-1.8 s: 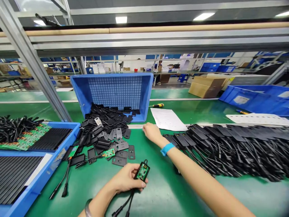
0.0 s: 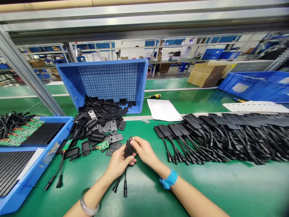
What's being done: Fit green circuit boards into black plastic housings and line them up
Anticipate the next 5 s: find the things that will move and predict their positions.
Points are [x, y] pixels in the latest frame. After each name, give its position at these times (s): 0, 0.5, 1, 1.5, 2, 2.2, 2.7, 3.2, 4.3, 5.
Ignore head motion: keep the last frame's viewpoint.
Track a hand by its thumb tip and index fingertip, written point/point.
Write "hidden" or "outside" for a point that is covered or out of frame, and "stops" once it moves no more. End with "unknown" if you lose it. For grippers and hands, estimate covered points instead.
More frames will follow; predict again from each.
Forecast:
black housing with circuit board and cables: [129, 151] [171, 124] [182, 127] stops
black plastic housing cover: [129, 149] [171, 123] [182, 126] stops
green circuit board with cables: [103, 145] [103, 145] [92, 142] [122, 138] [122, 140] [121, 142] [121, 144] [119, 147] [124, 151] [123, 152]
black plastic housing base: hidden hidden hidden hidden [114, 139] [114, 142] [117, 143] [117, 147] [124, 151] [121, 153]
left hand: [137, 157]/[133, 144] [125, 155]/[131, 146] [88, 148]/[93, 145] [98, 139]/[104, 131] [122, 143]/[120, 134] [122, 146]/[120, 135] [122, 143]/[120, 136] [120, 142]/[117, 139] [131, 152]/[130, 153] [128, 149]/[129, 148]
right hand: [128, 144]/[129, 144] [172, 127]/[172, 128] [128, 151]/[124, 148] [128, 146]/[122, 144] [133, 145]/[126, 142] [132, 147]/[125, 144] [130, 150]/[124, 147] [125, 151]/[129, 158] [128, 149]/[126, 151] [133, 136]/[133, 139]

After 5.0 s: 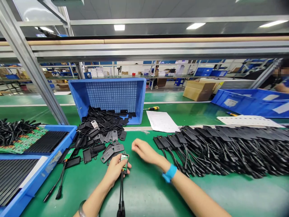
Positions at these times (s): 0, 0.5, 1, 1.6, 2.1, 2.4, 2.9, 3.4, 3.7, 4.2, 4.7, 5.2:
green circuit board with cables: [124, 162] [125, 156] [125, 154] [127, 160] [141, 142] hidden hidden hidden hidden hidden hidden hidden
black plastic housing base: [124, 161] [125, 154] [124, 153] [127, 158] [141, 141] [166, 137] [167, 140] stops
black plastic housing cover: [123, 136] [122, 137] [131, 146] [128, 157] [141, 140] [166, 136] [167, 139] stops
green circuit board with cables: [69, 154] [69, 154] [69, 154] [69, 154] [69, 154] [69, 154] [99, 151] [125, 149] [127, 148] [123, 148] [120, 152] [120, 153]
black plastic housing base: hidden hidden hidden hidden hidden hidden hidden hidden hidden [112, 142] [117, 152] [119, 152]
left hand: [130, 158]/[130, 159] [134, 163]/[130, 156] [134, 164]/[130, 153] [136, 165]/[133, 157] [134, 168]/[129, 147] [130, 162]/[129, 149] [65, 157]/[64, 156] [108, 147]/[111, 144] [106, 145]/[106, 146] [111, 146]/[110, 136] [125, 155]/[122, 150] [126, 154]/[122, 147]
right hand: [134, 146]/[135, 149] [128, 137]/[123, 135] [133, 141]/[133, 138] [131, 148]/[130, 154] [142, 147]/[141, 138] [168, 140]/[166, 140] [136, 155]/[132, 152] [128, 157]/[126, 165] [131, 153]/[127, 152] [131, 154]/[130, 152] [131, 156]/[129, 155] [130, 157]/[127, 156]

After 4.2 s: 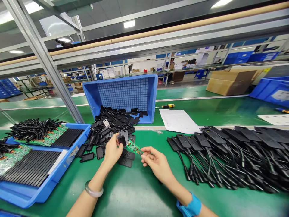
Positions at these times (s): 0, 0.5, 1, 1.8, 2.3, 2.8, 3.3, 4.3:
green circuit board with cables: [133, 147] [131, 151] [131, 152] [130, 155] [131, 156] [136, 162] [137, 164] [137, 158]
black plastic housing base: [122, 140] [127, 151] [129, 151] [129, 154] [130, 156] [136, 159] [136, 161] [136, 156]
left hand: [121, 144]/[120, 135] [135, 154]/[132, 149] [135, 154]/[132, 147] [132, 151]/[129, 147] [135, 152]/[133, 151] [141, 166]/[143, 168] [139, 168]/[142, 170] [143, 163]/[141, 157]
right hand: [141, 154]/[140, 152] [142, 156]/[139, 155] [140, 157]/[138, 156] [135, 161]/[140, 169] [135, 160]/[141, 168] [139, 160]/[136, 161] [140, 159]/[138, 163] [133, 137]/[135, 132]

